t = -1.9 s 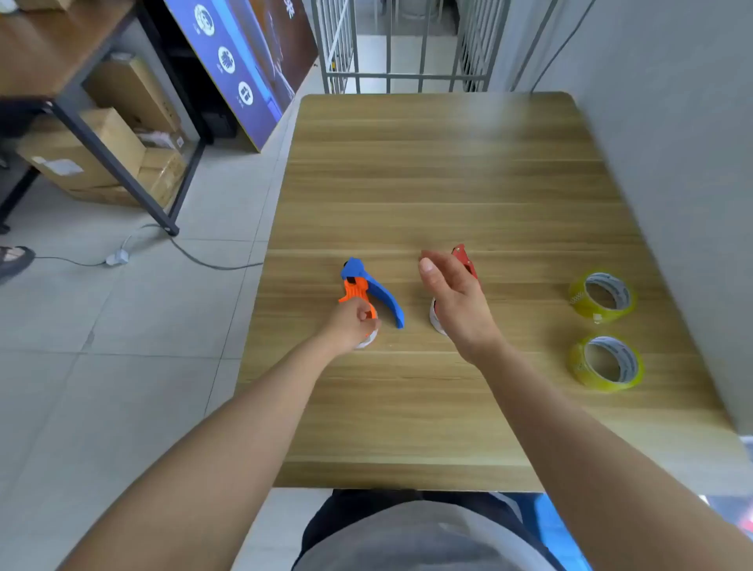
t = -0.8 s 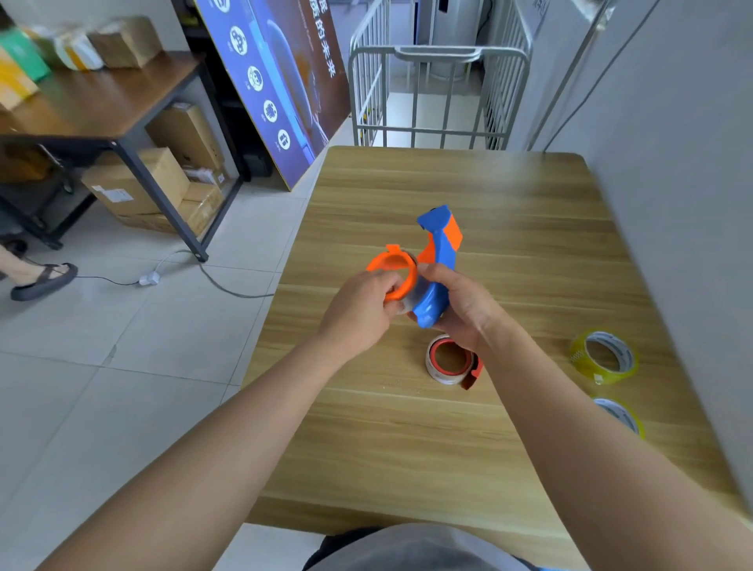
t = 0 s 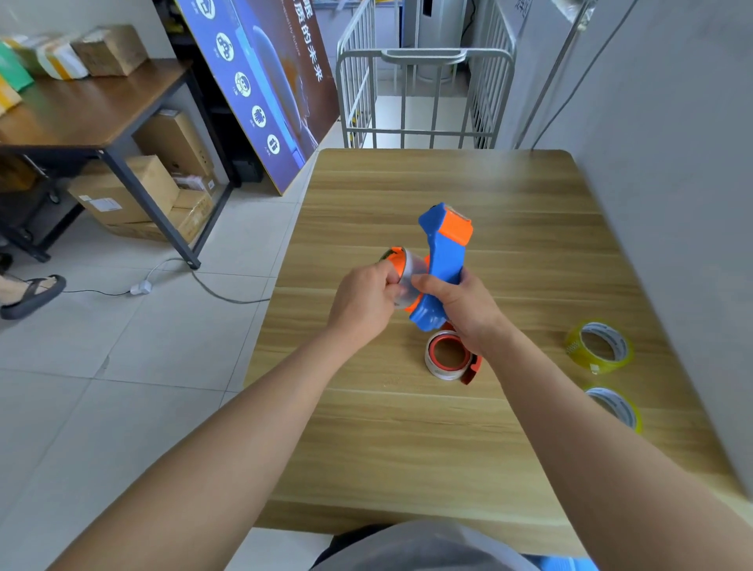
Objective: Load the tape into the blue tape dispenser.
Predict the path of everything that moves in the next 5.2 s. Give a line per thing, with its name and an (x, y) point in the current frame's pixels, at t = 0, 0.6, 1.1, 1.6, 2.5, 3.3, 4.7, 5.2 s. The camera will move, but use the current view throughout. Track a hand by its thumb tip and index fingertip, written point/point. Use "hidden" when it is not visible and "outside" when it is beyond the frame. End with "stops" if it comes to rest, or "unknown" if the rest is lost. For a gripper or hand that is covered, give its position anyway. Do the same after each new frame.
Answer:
blue and orange tape dispenser: (440, 261) (458, 284) (462, 311) (557, 314) outside (606, 252) (449, 256) (434, 266)
empty tape core with green print: (407, 278) (354, 298) (350, 347) stops
yellowish clear tape roll: (613, 410) (613, 410) (613, 410) (613, 410) (611, 410) (490, 264) (393, 279) (384, 283)
left hand: (396, 285)/(391, 288) (352, 313)/(348, 322) (334, 365)/(340, 372) (463, 331)/(473, 326) (606, 424)/(597, 418) (491, 227)/(492, 237) (375, 246)/(400, 230) (371, 257)/(368, 247)
right hand: (411, 279)/(419, 272) (437, 291)/(442, 288) (451, 315)/(445, 308) (536, 316)/(543, 314) outside (588, 258)/(584, 252) (426, 277)/(440, 262) (412, 288)/(423, 279)

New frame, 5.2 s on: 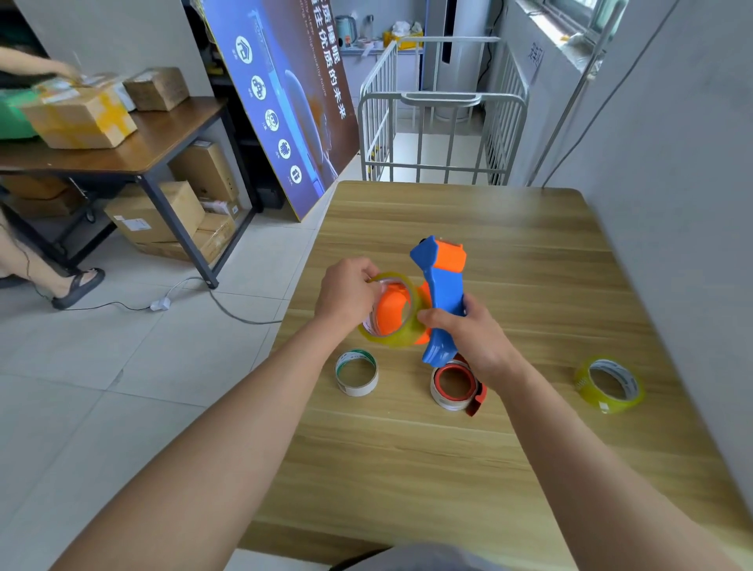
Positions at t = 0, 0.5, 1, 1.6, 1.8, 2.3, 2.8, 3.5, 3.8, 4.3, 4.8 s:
blue and orange tape dispenser: (439, 294) (440, 294) (440, 291) (425, 288) (431, 295) (420, 289) (429, 299) (390, 328) (386, 328) (388, 328) (391, 335)
yellowish clear tape roll: (391, 308) (395, 302) (394, 301) (381, 308) (387, 315) (383, 315) (386, 309) (368, 300) (363, 301) (360, 303) hidden
left hand: (380, 284)/(378, 274) (421, 305)/(381, 265) (415, 307)/(380, 265) (401, 279)/(382, 300) (409, 295)/(384, 303) (409, 291)/(383, 302) (395, 302)/(395, 265) (367, 292)/(367, 294) (367, 285)/(367, 285) (364, 284)/(364, 289) (351, 286)/(351, 283)
right hand: (417, 315)/(428, 306) (416, 312)/(427, 304) (417, 302)/(423, 301) (403, 301)/(417, 297) (408, 295)/(415, 300) (396, 288)/(394, 291) (421, 305)/(396, 293) (389, 370)/(379, 327) (386, 370)/(377, 328) (388, 370)/(373, 332) (392, 360)/(381, 341)

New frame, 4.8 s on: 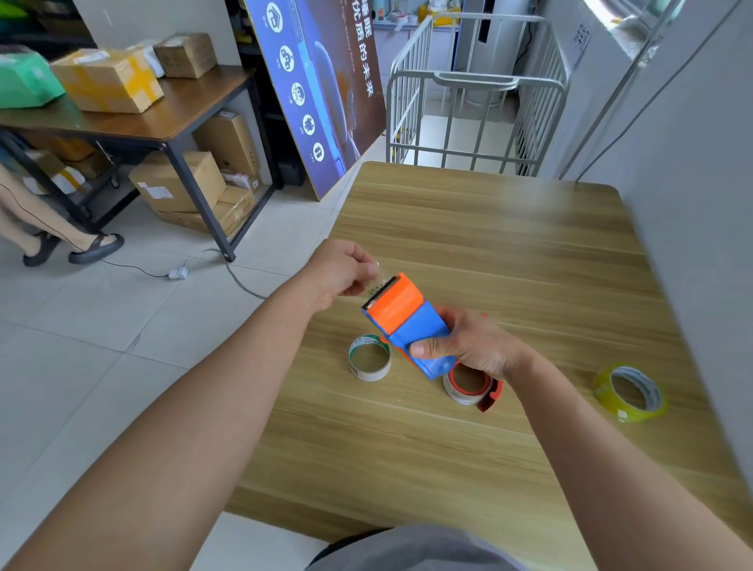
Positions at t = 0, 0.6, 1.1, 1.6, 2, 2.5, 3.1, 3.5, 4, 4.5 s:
blue and orange tape dispenser: (412, 325) (425, 323) (415, 324) (423, 324) (429, 325) (430, 325) (436, 302) (443, 300) (443, 301) (435, 313)
left hand: (373, 271)/(374, 268) (368, 252)/(372, 251) (382, 248)/(383, 245) (386, 245)/(391, 247) (367, 222)/(371, 220) (370, 223)/(375, 224) (407, 293)/(427, 290) (425, 307)/(447, 270) (412, 296)/(434, 284) (396, 310)/(408, 282)
right hand: (412, 351)/(401, 330) (417, 341)/(416, 334) (403, 339)/(411, 332) (411, 335)/(415, 331) (418, 334)/(417, 337) (414, 328)/(422, 341) (421, 296)/(416, 302) (442, 269)/(417, 283) (444, 274)/(438, 310) (422, 303)/(448, 328)

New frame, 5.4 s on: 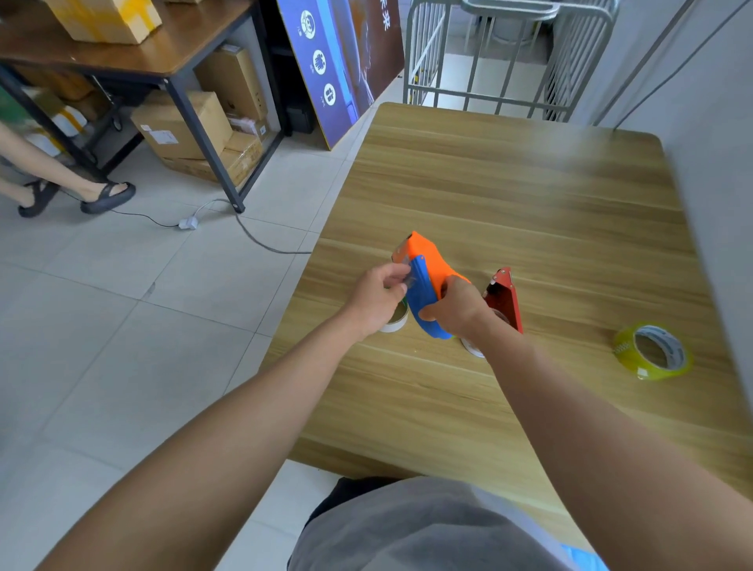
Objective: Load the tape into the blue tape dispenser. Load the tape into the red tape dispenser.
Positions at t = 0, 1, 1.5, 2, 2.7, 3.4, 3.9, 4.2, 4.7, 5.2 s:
blue and orange tape dispenser: (428, 283) (588, 378) (584, 402) (582, 399) (577, 403) (560, 401) stops
red tape dispenser: (504, 304) (504, 304) (504, 304) (504, 304) (504, 304) (504, 304) (498, 314) (497, 314) (502, 291) (516, 245)
empty white tape core: (475, 345) (475, 345) (475, 345) (475, 345) (475, 345) (475, 345) (488, 334) (486, 333) (494, 312) (502, 267)
yellowish clear tape roll: hidden (626, 419) (626, 435) (624, 432) (637, 443) hidden hidden hidden hidden hidden
left hand: (401, 288)/(409, 271) (547, 394)/(559, 370) (546, 435)/(554, 405) (544, 442)/(541, 404) (510, 408)/(520, 393) (506, 307)/(524, 302) (465, 320)/(466, 311) (481, 336)/(471, 327) (477, 313)/(476, 299) (482, 263)/(490, 246)
right hand: (420, 312)/(436, 299) (582, 407)/(597, 396) (588, 441)/(604, 411) (586, 439)/(603, 412) (580, 379)/(607, 378) (553, 310)/(564, 300) (508, 330)/(517, 329) (508, 342)/(504, 337) (520, 316)/(516, 307) (505, 260)/(509, 262)

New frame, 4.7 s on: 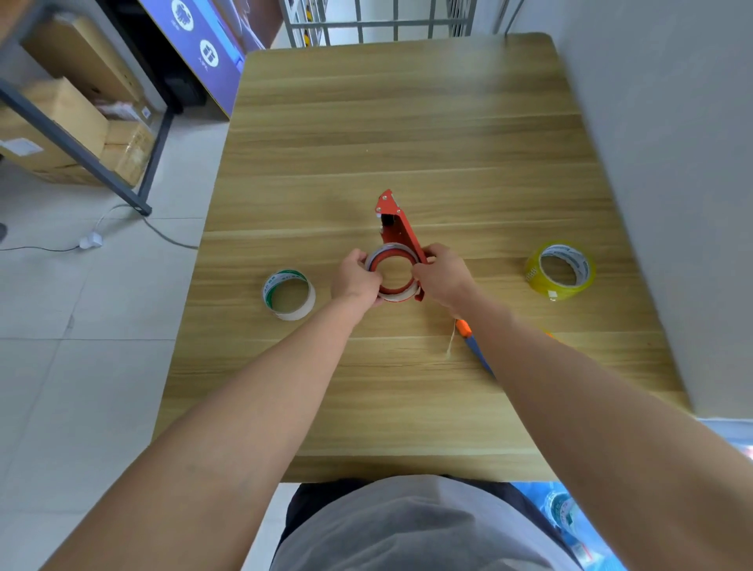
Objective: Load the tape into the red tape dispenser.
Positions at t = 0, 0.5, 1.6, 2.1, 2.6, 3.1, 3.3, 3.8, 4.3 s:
red tape dispenser: (401, 246) (391, 195) (395, 220) (381, 227) (399, 228) (445, 200) (455, 207) (421, 210) (455, 203)
empty white tape core: (393, 272) (373, 226) (342, 234) (348, 243) (308, 210) (346, 254) (351, 268) (295, 236) (294, 239)
left hand: (378, 277)/(374, 261) (355, 226)/(360, 204) (329, 215)/(317, 189) (362, 258)/(344, 247) (307, 206)/(303, 210) (341, 268)/(340, 273) (345, 278)/(344, 287) (281, 256)/(291, 264) (353, 189)/(362, 175)
right hand: (417, 271)/(415, 260) (373, 218)/(382, 219) (414, 195)/(363, 210) (383, 207)/(345, 233) (403, 208)/(381, 231) (470, 183)/(435, 198) (478, 191)/(444, 204) (439, 195)/(402, 212) (475, 190)/(435, 200)

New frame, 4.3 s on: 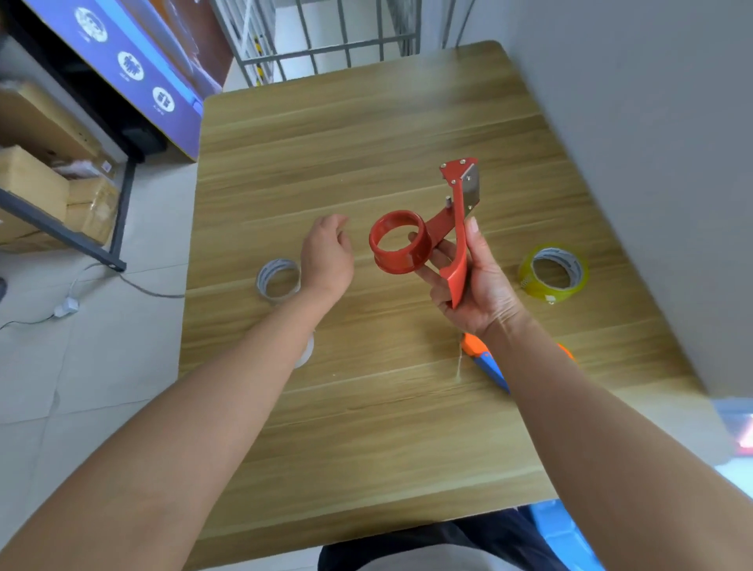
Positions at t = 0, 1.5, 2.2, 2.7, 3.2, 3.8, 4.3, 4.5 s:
red tape dispenser: (442, 231) (615, 199) (405, 187) (344, 212) (324, 224) (296, 239) (297, 246) (307, 276)
yellowish clear tape roll: (553, 274) (489, 180) (309, 210) (279, 236) (283, 256) (273, 273) (265, 267) (258, 279)
left hand: (336, 230)/(342, 214) (487, 163)/(488, 169) (312, 167)/(319, 180) (275, 224)/(287, 213) (274, 206)/(276, 219) (281, 234)/(268, 242) (282, 236)/(268, 218) (255, 219)/(266, 221)
right hand: (462, 218)/(421, 230) (636, 187)/(583, 190) (412, 184)/(380, 192) (333, 209)/(312, 220) (315, 225)/(296, 231) (291, 244)/(275, 251) (282, 288)/(271, 259) (291, 343)/(275, 291)

